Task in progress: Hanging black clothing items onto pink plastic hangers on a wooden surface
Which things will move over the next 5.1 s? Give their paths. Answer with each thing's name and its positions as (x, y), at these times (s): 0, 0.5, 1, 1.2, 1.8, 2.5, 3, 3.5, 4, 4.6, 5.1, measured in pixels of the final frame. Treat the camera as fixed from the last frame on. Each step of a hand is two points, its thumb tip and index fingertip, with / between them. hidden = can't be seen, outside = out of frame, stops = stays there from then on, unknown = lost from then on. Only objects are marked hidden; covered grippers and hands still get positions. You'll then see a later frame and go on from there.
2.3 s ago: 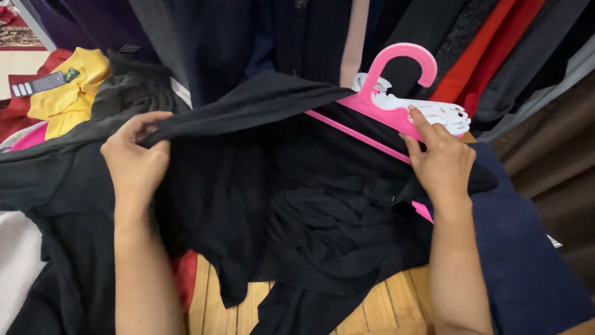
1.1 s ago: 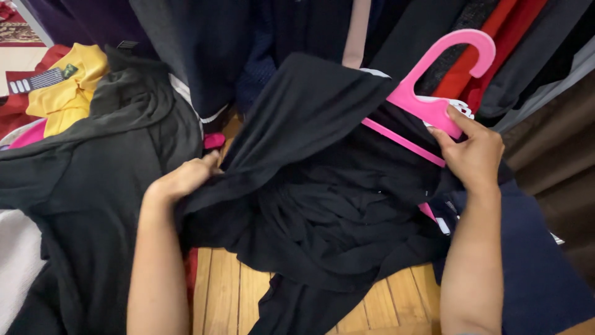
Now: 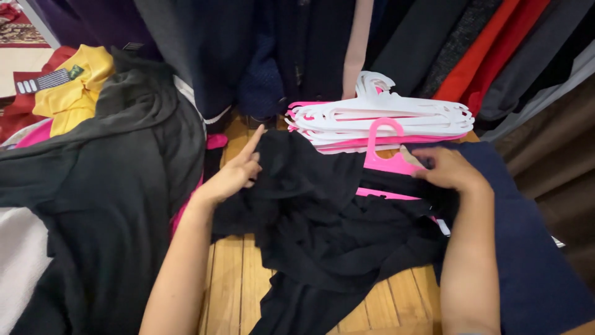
black cardigan: (330, 219) (333, 224) (332, 232) (332, 233) (328, 215) (317, 210) (324, 227) (326, 198) (321, 185) (305, 205) (324, 220)
pink plastic hanger: (383, 167) (379, 167) (379, 167) (379, 167) (379, 167) (379, 167) (376, 162) (410, 116) (417, 115) (580, 117) (463, 124)
left hand: (259, 173)/(264, 126) (296, 182)/(295, 126) (306, 207)/(303, 213) (294, 196)/(290, 203) (268, 171)/(265, 180) (235, 168)/(213, 194) (281, 175)/(281, 163) (232, 108)/(242, 87) (181, 86)/(186, 56) (179, 123)/(175, 115) (362, 157)/(366, 140)
right hand: (414, 171)/(408, 153) (310, 159)/(315, 152) (306, 165)/(304, 159) (294, 171)/(292, 165) (335, 149)/(328, 139) (300, 287)/(306, 273) (375, 170)/(384, 149) (417, 128)/(431, 112) (421, 123)/(440, 107) (551, 118)/(535, 113) (421, 145)/(430, 155)

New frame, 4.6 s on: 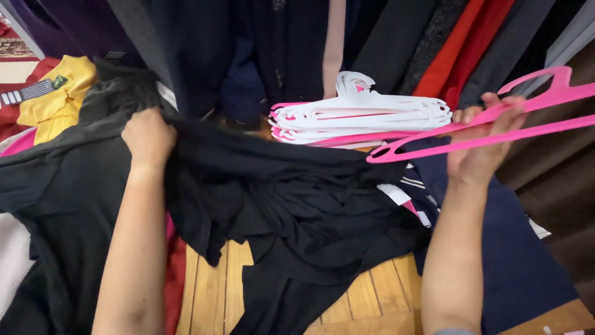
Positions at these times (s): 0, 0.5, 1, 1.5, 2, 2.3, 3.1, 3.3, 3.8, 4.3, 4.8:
black cardigan: (293, 205) (311, 219) (330, 218) (306, 197) (266, 194) (267, 185) (300, 225) (298, 220) (299, 237) (288, 231) (282, 239)
pink plastic hanger: (544, 107) (440, 119) (426, 125) (375, 123) (344, 137) (468, 115) (395, 128) (387, 130) (347, 167) (368, 166) (304, 180)
left hand: (164, 129)/(161, 122) (344, 155)/(348, 138) (380, 151)/(376, 144) (262, 89)/(260, 92) (97, 90)/(98, 101) (19, 97)/(17, 98) (226, 188)/(210, 192) (208, 172)/(196, 172) (224, 148)/(222, 137) (219, 137)/(220, 153) (265, 150)/(274, 148)
right hand: (514, 109)/(501, 105) (401, 141)/(411, 150) (381, 144)/(401, 145) (353, 162)/(370, 154) (352, 156)/(364, 138) (410, 142)/(419, 121) (385, 145)/(395, 138) (382, 141)/(401, 124) (353, 182)/(353, 155) (383, 177)/(378, 147) (325, 194)/(318, 172)

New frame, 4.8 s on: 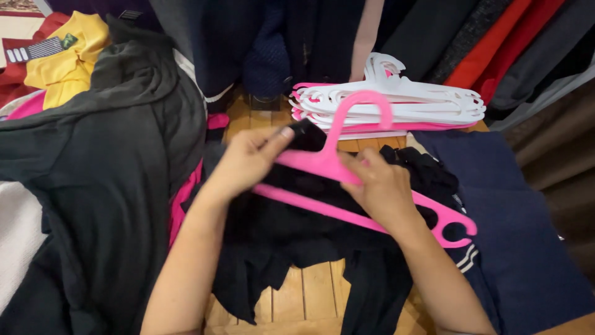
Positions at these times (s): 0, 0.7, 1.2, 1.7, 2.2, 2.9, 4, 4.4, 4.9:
black cardigan: (302, 228) (308, 189) (308, 216) (311, 227) (316, 229) (304, 236) (325, 217) (324, 213) (323, 207)
pink plastic hanger: (327, 167) (377, 121) (345, 143) (313, 168) (304, 159) (304, 172) (285, 142) (306, 129) (291, 130)
left hand: (291, 134)/(299, 132) (234, 115)/(244, 88) (300, 148)/(288, 100) (293, 130)/(296, 135) (291, 155)/(273, 140) (293, 181)/(289, 138) (268, 148)/(260, 121) (291, 141)/(281, 119) (277, 139)/(264, 119)
right hand: (346, 184)/(341, 160) (385, 138)/(395, 116) (353, 158)/(356, 134) (329, 176)/(325, 158) (389, 163)/(382, 129) (339, 159)/(333, 147) (445, 130)/(450, 128) (409, 143)/(410, 146) (394, 133)/(404, 114)

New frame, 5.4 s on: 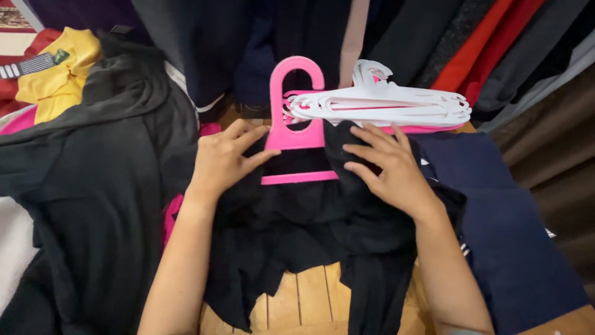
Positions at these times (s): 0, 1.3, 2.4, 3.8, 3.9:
pink plastic hanger: (293, 141) (304, 156) (290, 139) (332, 133) (332, 133)
left hand: (278, 152)/(269, 131) (288, 162)/(282, 144) (273, 145)/(263, 125) (288, 185)/(286, 182) (286, 177)/(287, 173)
right hand: (352, 158)/(351, 146) (424, 120)/(426, 118) (388, 142)/(392, 136) (362, 187)/(368, 176) (365, 175)/(372, 174)

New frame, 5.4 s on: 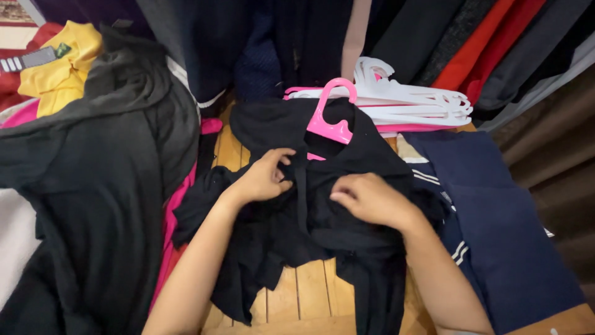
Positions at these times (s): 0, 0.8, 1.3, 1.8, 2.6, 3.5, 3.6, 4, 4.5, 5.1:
left hand: (288, 185)/(292, 155) (282, 203)/(294, 187) (290, 209)/(279, 204) (283, 229)/(275, 222) (267, 225)/(270, 227) (323, 215)/(322, 196) (310, 205)/(317, 192) (312, 215)/(316, 213) (312, 229)/(311, 229) (299, 186)/(299, 190)
right hand: (332, 202)/(332, 201) (360, 183)/(354, 181) (327, 214)/(331, 210) (335, 226)/(333, 224) (337, 229)/(333, 225) (342, 219)/(334, 200) (347, 215)/(341, 201) (354, 211)/(346, 196) (371, 189)/(365, 175) (365, 185)/(368, 165)

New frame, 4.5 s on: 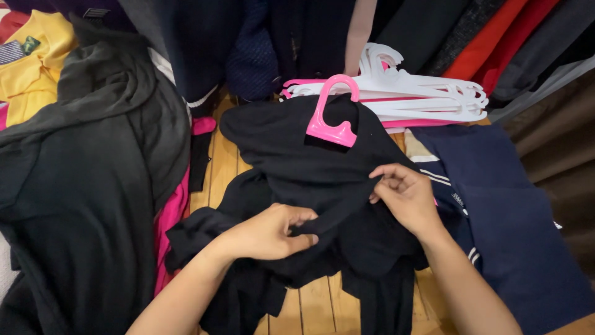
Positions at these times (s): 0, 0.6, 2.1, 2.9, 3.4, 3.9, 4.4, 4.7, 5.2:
left hand: (315, 239)/(314, 238) (300, 189)/(300, 191) (334, 217)/(333, 217) (315, 200)/(319, 192) (312, 198)/(314, 192) (317, 204)/(320, 194) (332, 214)/(333, 206) (327, 206)/(333, 208) (335, 221)/(332, 213)
right hand: (377, 190)/(371, 175) (371, 187)/(375, 165) (340, 215)/(340, 211) (365, 167)/(368, 159) (387, 199)/(382, 191) (389, 208)/(388, 207) (346, 215)/(343, 205) (347, 213)/(345, 204) (342, 218)/(341, 208)

